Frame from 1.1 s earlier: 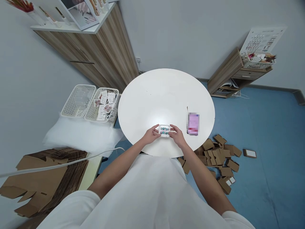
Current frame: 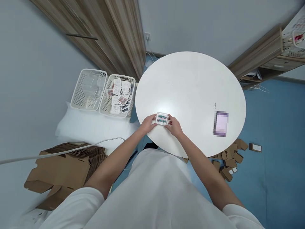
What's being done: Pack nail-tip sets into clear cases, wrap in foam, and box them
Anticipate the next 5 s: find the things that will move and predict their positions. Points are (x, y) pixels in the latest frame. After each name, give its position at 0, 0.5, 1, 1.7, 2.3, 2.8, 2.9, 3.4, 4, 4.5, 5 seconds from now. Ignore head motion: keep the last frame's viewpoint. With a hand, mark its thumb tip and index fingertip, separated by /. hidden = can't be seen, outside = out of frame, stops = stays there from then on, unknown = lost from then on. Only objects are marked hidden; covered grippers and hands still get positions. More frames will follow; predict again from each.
clear plastic case with nail tips: (162, 119) (148, 107) (147, 105) stops
left hand: (158, 125)/(158, 115) (143, 112)/(145, 104) (142, 111)/(144, 104) (143, 113)/(140, 103) (145, 127)/(145, 120) (144, 145)/(143, 139) (140, 149)/(138, 143) (124, 153)/(120, 147) (121, 155)/(120, 148) (118, 153)/(117, 150) (110, 150)/(110, 146)
right hand: (165, 126)/(167, 115) (152, 114)/(152, 105) (150, 112)/(151, 104) (150, 115)/(154, 104) (162, 134)/(161, 130) (157, 146)/(154, 142) (152, 147)/(149, 144) (130, 147)/(121, 143) (123, 144)/(118, 142) (120, 149)/(115, 147) (115, 149)/(109, 145)

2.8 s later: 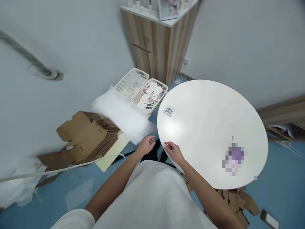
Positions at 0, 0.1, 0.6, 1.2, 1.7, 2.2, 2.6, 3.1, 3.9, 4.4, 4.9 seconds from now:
white foam sheet: (124, 116) (124, 116) (124, 116) (124, 116) (119, 113) (119, 113) (116, 114) (116, 115) (127, 119) (179, 141) (194, 149)
left hand: (155, 143)/(155, 138) (149, 144)/(149, 139) (134, 142)/(133, 136) (131, 143)/(132, 137) (129, 140)/(129, 137) (124, 135)/(125, 132) (119, 128)/(124, 130) (122, 132)/(123, 128) (136, 132)/(137, 131) (172, 138)/(169, 132) (184, 147)/(183, 138)
right hand: (166, 148)/(164, 145) (161, 147)/(159, 144) (141, 139)/(136, 133) (135, 135)/(132, 131) (132, 138)/(128, 135) (129, 135)/(125, 130) (127, 139)/(124, 135) (136, 134)/(138, 131) (152, 129)/(149, 127) (199, 160)/(197, 155) (202, 176)/(201, 167)

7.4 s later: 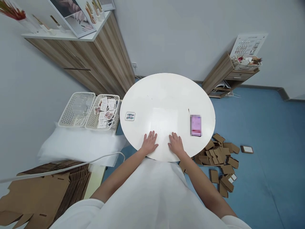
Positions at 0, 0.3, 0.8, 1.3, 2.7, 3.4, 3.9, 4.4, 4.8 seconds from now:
clear plastic case with nail tips: (130, 116) (130, 116) (130, 116) (129, 116) (164, 136) stops
left hand: (157, 144)/(157, 135) (157, 144)/(157, 135) (126, 121)/(124, 118) (125, 118)/(129, 118) (159, 139)/(163, 138) (158, 145)/(158, 139) (157, 147)/(158, 145) (158, 148)/(158, 144) (155, 146)/(157, 147)
right hand: (170, 144)/(170, 136) (170, 142)/(170, 135) (143, 126)/(143, 119) (134, 122)/(136, 115) (170, 142)/(169, 134) (171, 145)/(170, 140) (169, 148)/(169, 146) (170, 144)/(170, 146) (171, 149)/(170, 148)

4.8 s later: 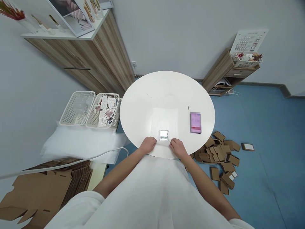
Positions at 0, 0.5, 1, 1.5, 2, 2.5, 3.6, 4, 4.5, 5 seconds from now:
clear plastic case with nail tips: (164, 135) (164, 135) (164, 135) (164, 134) (162, 133) (164, 143) (164, 135) (163, 133) (162, 132) (165, 133)
left hand: (155, 143)/(157, 144) (154, 137)/(156, 137) (155, 136)/(157, 130) (160, 141)/(163, 139) (161, 141)/(163, 137) (162, 148)/(164, 142) (161, 135)/(161, 132) (157, 133)/(158, 130) (157, 135)/(159, 130) (161, 139)/(162, 133)
right hand: (170, 145)/(170, 144) (174, 138)/(173, 141) (173, 137)/(173, 138) (174, 137)/(173, 134) (165, 143)/(165, 138) (165, 149)/(164, 143) (169, 134)/(167, 133) (167, 131)/(165, 129) (168, 131)/(168, 127) (175, 140)/(181, 137)

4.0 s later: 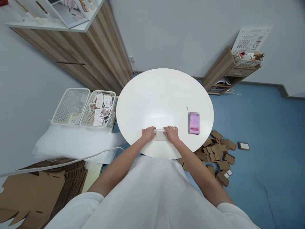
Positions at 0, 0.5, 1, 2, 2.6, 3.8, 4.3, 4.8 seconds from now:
clear plastic case with nail tips: (160, 134) (160, 134) (162, 134) (168, 136) (164, 136) (161, 134) (158, 132) (158, 132)
white foam sheet: (160, 129) (160, 129) (162, 130) (169, 131) (164, 129) (160, 129) (158, 127) (158, 127)
left hand: (155, 133)/(156, 130) (154, 136)/(157, 130) (159, 140)/(160, 133) (164, 141)/(168, 136) (164, 145)/(167, 135) (160, 148)/(163, 139) (152, 136)/(142, 135) (151, 134)/(143, 132)
right hand: (165, 132)/(163, 129) (166, 132)/(166, 128) (172, 141)/(179, 137) (177, 137)/(178, 135) (170, 135)/(169, 132) (166, 139)/(164, 131) stops

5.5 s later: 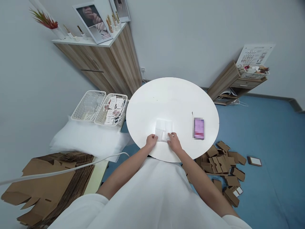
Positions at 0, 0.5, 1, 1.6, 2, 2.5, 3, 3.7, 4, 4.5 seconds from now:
left hand: (157, 137)/(157, 139) (165, 140)/(166, 139) (166, 148)/(169, 141) (163, 144)/(167, 137) (162, 147)/(166, 137) (162, 142)/(163, 139) (161, 136)/(160, 131) (163, 137)/(161, 132) (160, 136)/(157, 134) (156, 134)/(156, 131)
right hand: (170, 142)/(168, 134) (167, 141)/(167, 134) (168, 135)/(169, 134) (168, 143)/(167, 137) (169, 145)/(165, 139) (168, 140)/(167, 140) (169, 135)/(172, 131) (170, 141)/(170, 136) (173, 139)/(173, 136) (165, 134)/(166, 133)

